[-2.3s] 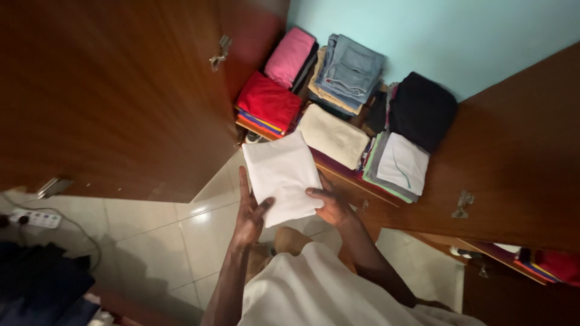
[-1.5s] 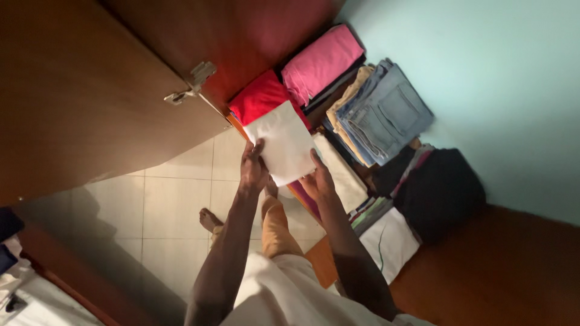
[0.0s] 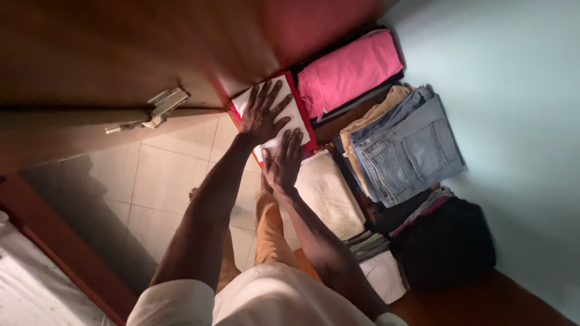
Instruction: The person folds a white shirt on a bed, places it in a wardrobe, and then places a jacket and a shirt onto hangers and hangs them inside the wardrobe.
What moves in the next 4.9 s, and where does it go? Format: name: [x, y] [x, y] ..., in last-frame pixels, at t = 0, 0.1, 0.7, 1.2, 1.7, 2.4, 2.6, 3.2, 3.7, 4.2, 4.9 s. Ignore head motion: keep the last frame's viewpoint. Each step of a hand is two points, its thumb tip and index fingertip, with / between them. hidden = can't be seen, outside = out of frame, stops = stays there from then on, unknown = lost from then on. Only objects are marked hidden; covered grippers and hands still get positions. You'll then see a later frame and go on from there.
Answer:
left hand: [289, 120]/[291, 95] [289, 118]/[290, 93] [198, 219]/[195, 188] outside outside outside outside outside outside outside outside
right hand: [264, 149]/[289, 130] [264, 149]/[289, 129] [236, 205]/[248, 171] outside outside outside outside outside outside outside outside

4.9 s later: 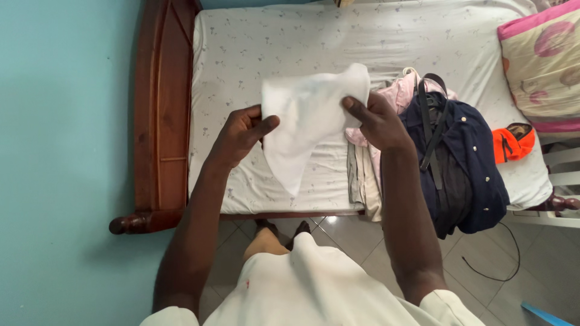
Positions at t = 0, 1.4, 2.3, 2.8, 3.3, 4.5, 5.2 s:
small white garment: [308, 118] [282, 147] [283, 162] [283, 167] stops
left hand: [277, 122]/[279, 118] [262, 185]/[268, 183] [267, 175]/[266, 177] [267, 146]/[263, 142] unknown
right hand: [347, 104]/[337, 106] [300, 179]/[299, 181] [294, 177]/[297, 181] [297, 144]/[302, 143] [302, 143]/[303, 142] [297, 192]/[290, 177] [297, 157]/[300, 159]

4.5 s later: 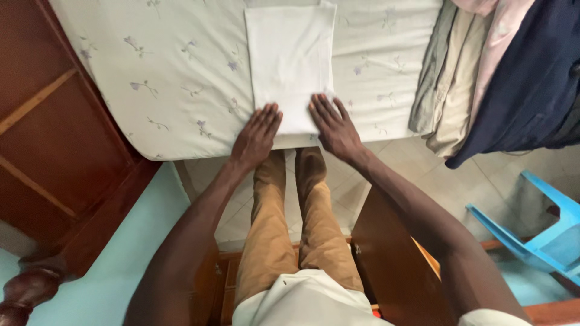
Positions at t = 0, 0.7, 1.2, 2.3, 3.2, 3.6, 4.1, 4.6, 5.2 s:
small white garment: [291, 69] [291, 77] [289, 75] [289, 87] [455, 219] outside outside outside outside
left hand: [269, 135]/[280, 114] [263, 64]/[258, 64] [279, 78]/[275, 58] [262, 61]/[254, 73] [439, 249]/[443, 203] outside outside outside outside
right hand: [324, 132]/[310, 105] [325, 56]/[328, 55] [310, 74]/[305, 58] [327, 57]/[325, 77] outside outside outside outside outside

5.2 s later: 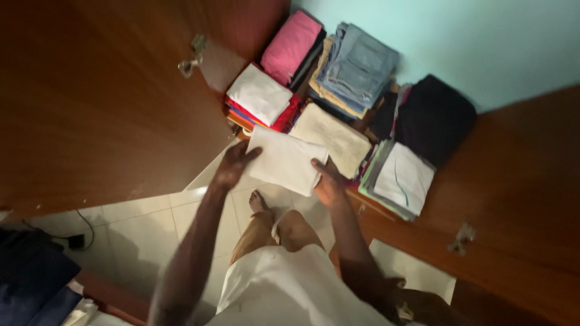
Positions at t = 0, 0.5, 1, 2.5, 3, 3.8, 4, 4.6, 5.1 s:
small white garment: [285, 160] [271, 91] [264, 88] [251, 98] [251, 98] hidden hidden hidden hidden
left hand: [260, 151]/[262, 147] [254, 70]/[256, 59] [261, 78]/[260, 66] [215, 208]/[197, 213] [124, 317]/[125, 306] outside outside outside outside
right hand: [314, 161]/[313, 149] [291, 99]/[289, 96] [284, 100]/[282, 99] [208, 201]/[195, 198] [149, 305]/[139, 307] outside outside outside outside

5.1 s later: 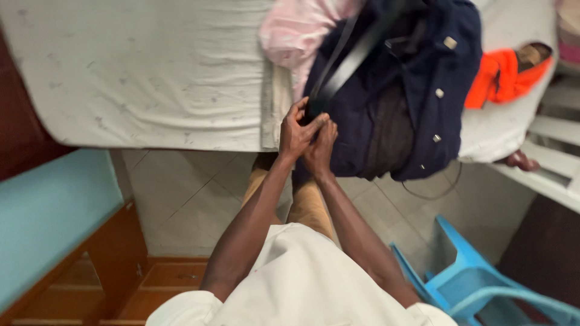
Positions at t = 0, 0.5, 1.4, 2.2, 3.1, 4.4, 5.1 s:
black leather belt: [349, 59] [327, 74] [386, 45] outside [165, 38] [171, 47] [171, 47]
navy jacket with dark shirt on hanger: [394, 95] [394, 95] [394, 95] [394, 95] [394, 95] [384, 100] [440, 239]
left hand: [325, 118]/[306, 97] [246, 135]/[226, 107] [375, 103]/[387, 78] [374, 44]/[360, 28] [215, 92]/[194, 93] [402, 55]/[414, 22] outside
right hand: [303, 127]/[315, 115] [232, 111]/[227, 96] [420, 22]/[404, 30] outside [236, 82]/[234, 63] [443, 39]/[456, 26] outside

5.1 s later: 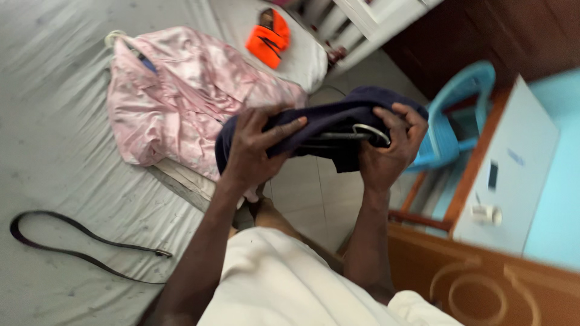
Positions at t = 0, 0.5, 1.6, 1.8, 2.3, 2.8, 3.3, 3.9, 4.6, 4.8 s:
navy jacket with dark shirt on hanger: [322, 131] [365, 247] outside outside outside outside outside outside outside outside
left hand: [293, 143]/[300, 117] [414, 293]/[453, 306] outside outside outside outside unknown
right hand: [351, 125]/[375, 112] outside outside outside outside outside outside outside outside outside

